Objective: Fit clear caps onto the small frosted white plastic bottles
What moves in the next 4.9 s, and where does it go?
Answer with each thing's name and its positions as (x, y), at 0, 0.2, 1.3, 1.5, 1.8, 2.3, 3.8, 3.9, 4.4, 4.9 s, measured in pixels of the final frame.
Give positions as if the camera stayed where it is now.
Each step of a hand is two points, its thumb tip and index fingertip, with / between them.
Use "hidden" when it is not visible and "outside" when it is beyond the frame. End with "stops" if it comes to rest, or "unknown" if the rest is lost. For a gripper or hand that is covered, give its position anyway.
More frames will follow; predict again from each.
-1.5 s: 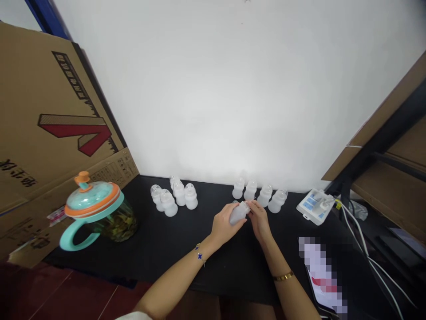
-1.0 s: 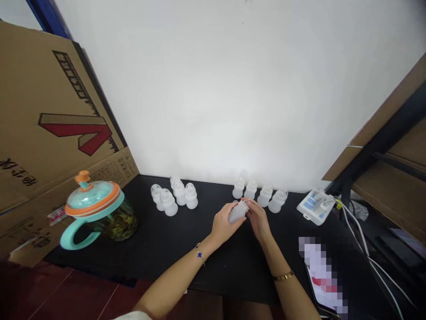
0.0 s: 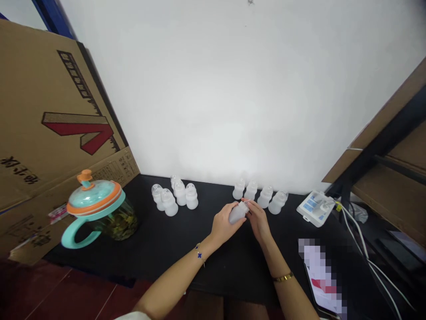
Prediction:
small frosted white plastic bottle: (238, 212) (238, 214) (238, 214) (238, 214) (238, 214) (239, 217) (240, 222) (240, 222) (240, 221) (238, 217)

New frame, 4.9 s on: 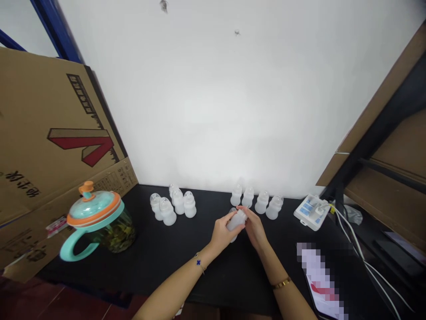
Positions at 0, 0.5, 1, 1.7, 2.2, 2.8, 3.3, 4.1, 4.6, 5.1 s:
small frosted white plastic bottle: (236, 222) (237, 221) (237, 220) (222, 211) (224, 215) (226, 218) (232, 226) stops
clear plastic bottle cap: hidden (233, 211) (233, 211) (233, 213) (234, 216) (245, 207) (252, 205) (245, 210) (242, 210) (241, 210)
left hand: (244, 225)/(238, 211) (244, 227)/(240, 211) (243, 227)/(239, 211) (223, 203)/(224, 203) (226, 205)/(224, 204) (232, 209)/(229, 205) (240, 220)/(238, 212) (243, 223)/(242, 216) (242, 221)/(241, 215) (241, 220)/(240, 214)
right hand: (245, 207)/(239, 206) (244, 207)/(240, 206) (244, 208)/(239, 206) (236, 216)/(233, 207) (237, 219)/(233, 207) (246, 207)/(251, 203) (256, 204)/(256, 202) (248, 205)/(246, 206) (246, 207)/(243, 204) (245, 207)/(242, 204)

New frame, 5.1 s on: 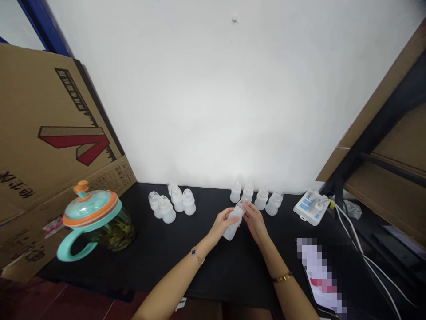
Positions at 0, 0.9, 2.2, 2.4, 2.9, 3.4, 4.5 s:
left hand: (240, 218)/(239, 211) (240, 218)/(239, 211) (240, 218)/(237, 211) (240, 217)/(237, 210) (230, 206)/(238, 210) (233, 208)/(236, 209) (230, 207)/(243, 216)
right hand: (245, 204)/(241, 201) (243, 204)/(240, 202) (243, 204)/(240, 202) (243, 205)/(240, 202) (244, 204)/(238, 201) (237, 210)/(241, 197) (243, 205)/(238, 200)

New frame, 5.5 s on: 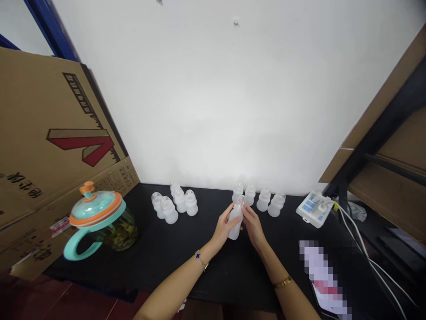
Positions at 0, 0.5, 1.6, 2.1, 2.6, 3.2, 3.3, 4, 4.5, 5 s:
right hand: (242, 208)/(238, 200) (244, 210)/(240, 202) (242, 211)/(235, 209) (243, 211)/(236, 211) (243, 212)/(238, 206) stops

